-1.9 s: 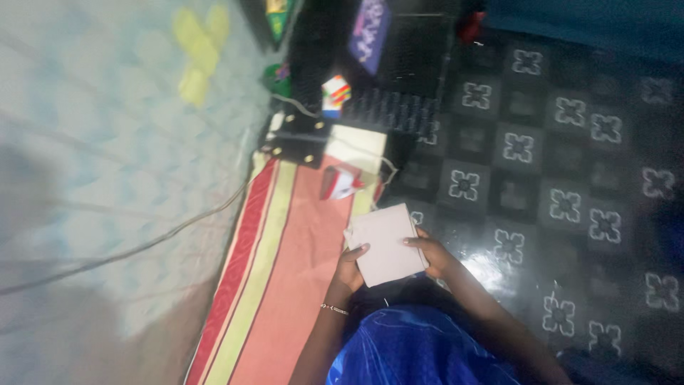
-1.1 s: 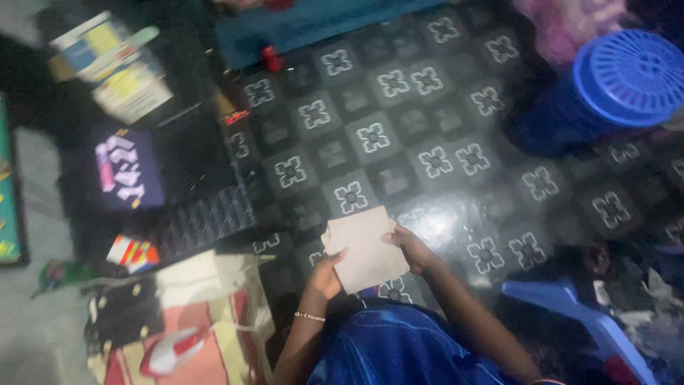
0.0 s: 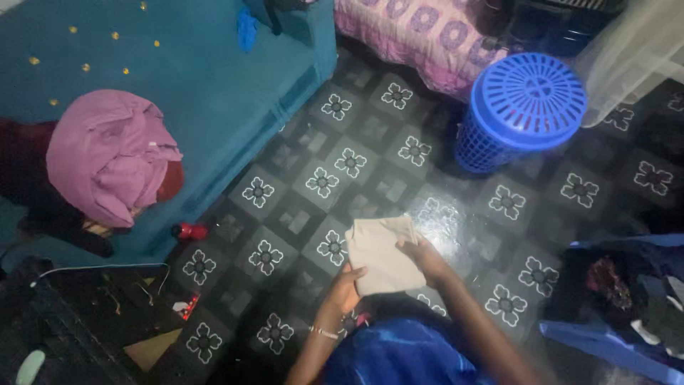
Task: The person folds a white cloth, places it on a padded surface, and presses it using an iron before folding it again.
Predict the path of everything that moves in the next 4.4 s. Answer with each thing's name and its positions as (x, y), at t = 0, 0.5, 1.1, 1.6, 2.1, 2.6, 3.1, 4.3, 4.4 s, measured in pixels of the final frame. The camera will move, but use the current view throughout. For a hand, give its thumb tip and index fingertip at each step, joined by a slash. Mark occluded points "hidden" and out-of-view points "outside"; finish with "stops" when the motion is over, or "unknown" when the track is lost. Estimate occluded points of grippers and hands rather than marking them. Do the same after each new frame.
folded beige cloth: (386, 256) (371, 94) (355, 62) (354, 67) (338, 51) (371, 77) (353, 50) outside outside
left hand: (365, 269)/(368, 251) (361, 183)/(360, 169) (345, 164)/(346, 155) (340, 157)/(342, 150) (322, 167)/(324, 163) (331, 196)/(330, 195) (299, 174)/(300, 173) (339, 117)/(344, 113) (334, 108)/(341, 107)
right hand: (399, 243)/(391, 233) (385, 144)/(379, 138) (380, 125)/(373, 123) (380, 130)/(377, 134) (356, 135)/(353, 133) (389, 150)/(389, 154) (359, 113)/(359, 111) (403, 69)/(397, 68) (396, 65)/(393, 66)

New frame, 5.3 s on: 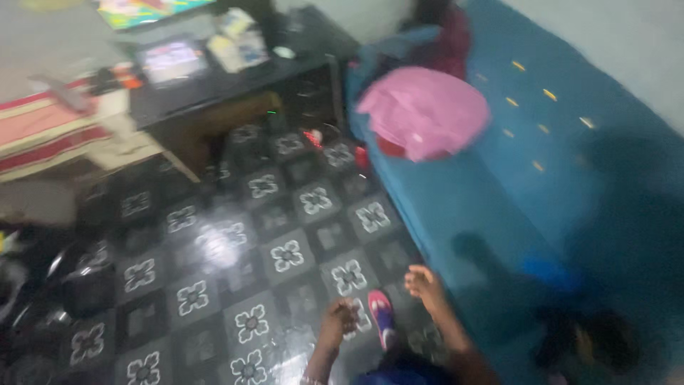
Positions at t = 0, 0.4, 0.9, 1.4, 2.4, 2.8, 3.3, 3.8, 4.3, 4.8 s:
left hand: (348, 307)/(354, 304) (294, 328)/(294, 320) (208, 345)/(206, 341) (80, 365)/(74, 360) outside outside outside outside outside outside
right hand: (410, 275)/(408, 265) (322, 267)/(319, 265) (203, 290)/(198, 289) (88, 318)/(70, 308) outside outside outside outside outside outside

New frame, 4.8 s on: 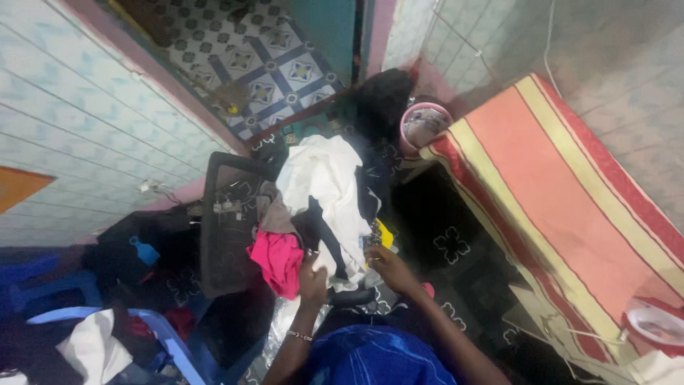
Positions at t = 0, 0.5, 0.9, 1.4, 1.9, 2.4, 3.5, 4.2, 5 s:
small white cloth: (324, 264) (382, 253) (451, 287) (511, 294) (559, 253) (595, 247) (614, 213) (633, 200) (557, 207)
left hand: (325, 268)/(323, 250) (390, 269)/(404, 263) (490, 293)/(504, 292) (547, 287)/(560, 285) (590, 212)/(596, 206) outside outside (632, 156)/(637, 155) (533, 195)/(535, 195)
right hand: (370, 263)/(368, 253) (400, 266)/(408, 235) (497, 298)/(495, 287) (585, 338)/(580, 328) (661, 295)/(654, 288) outside outside outside (559, 264)/(558, 259)

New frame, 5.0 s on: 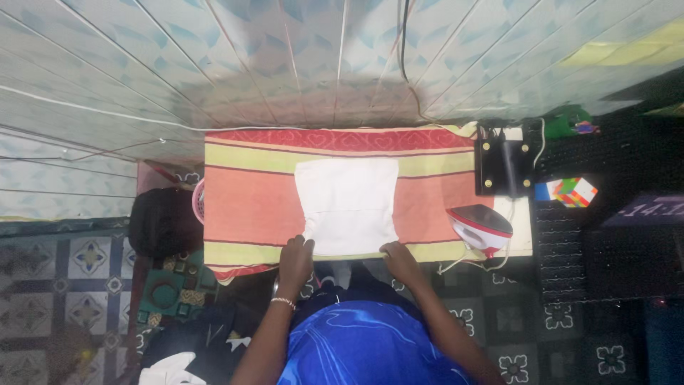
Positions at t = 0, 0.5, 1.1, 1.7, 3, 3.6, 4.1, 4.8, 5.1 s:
red and white iron: (481, 229) (481, 229) (481, 229) (481, 229) (437, 211) (360, 198) (383, 200) (315, 207) (318, 208)
left hand: (308, 251)/(310, 249) (313, 243)/(311, 242) (306, 244)/(303, 234) (307, 239)/(299, 241) (318, 248)/(319, 243) (317, 233)/(309, 204) (321, 236)/(310, 204) (299, 230)/(291, 204) (297, 231)/(288, 205)
right hand: (384, 256)/(382, 250) (372, 257)/(371, 255) (395, 239)/(402, 231) (403, 240)/(405, 242) (437, 217)/(441, 211) (354, 195)/(362, 193) (381, 193)/(386, 195) (309, 204)/(314, 203) (310, 206)/(315, 203)

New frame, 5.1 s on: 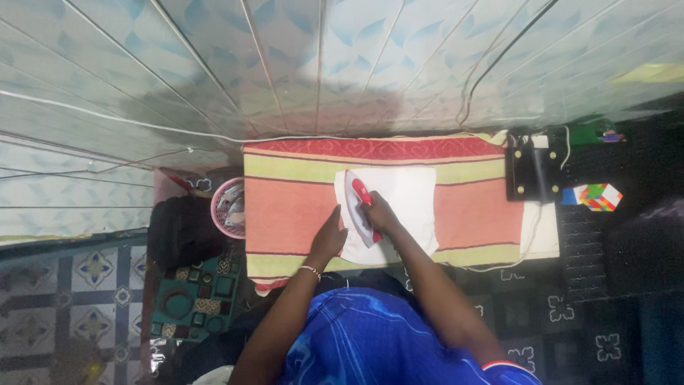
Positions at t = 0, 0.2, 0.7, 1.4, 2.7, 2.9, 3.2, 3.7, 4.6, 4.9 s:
small white cloth: (389, 213) (389, 213) (389, 213) (389, 213) (389, 213) (389, 213) (389, 213) (389, 213) (383, 204) (380, 201)
red and white iron: (361, 207) (359, 214) (365, 226) (376, 272) (398, 258) (408, 255) (416, 268) (401, 267) (377, 241) (394, 225)
left hand: (346, 230)/(336, 205) (341, 229)/(337, 205) (339, 227)/(336, 207) (341, 226)/(339, 206) (340, 236)/(344, 215) (340, 236)/(344, 215) (340, 236)/(344, 215) (347, 232)/(346, 220) (355, 202)/(354, 201) (351, 197)/(349, 197)
right hand: (360, 206)/(363, 203) (356, 213)/(361, 211) (364, 227)/(371, 224) (375, 276)/(376, 268) (396, 258)/(401, 253) (406, 251)/(410, 253) (415, 267)/(420, 265) (400, 269)/(405, 265) (378, 246)/(384, 239) (396, 219)/(402, 219)

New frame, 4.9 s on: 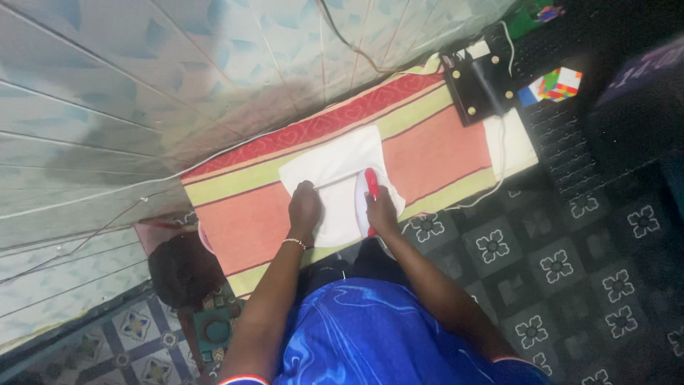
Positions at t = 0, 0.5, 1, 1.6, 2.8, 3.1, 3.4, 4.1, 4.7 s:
red and white iron: (368, 200) (346, 208) (340, 202) (352, 194) (429, 202) (457, 172) (455, 163) stops
left hand: (313, 191)/(312, 191) (317, 186)/(314, 184) (315, 186)/(317, 186) (311, 187)/(313, 185) (322, 202)/(321, 196) (322, 202)/(321, 196) (321, 204)/(320, 198) (317, 220)/(307, 221) (315, 219)/(316, 225)
right hand: (365, 195)/(373, 192) (350, 216)/(350, 192) (341, 207)/(343, 184) (347, 192)/(356, 168) (437, 218)/(443, 207) (463, 193)/(469, 181) (452, 180)/(467, 162) (422, 196)/(426, 193) (402, 195)/(404, 197)

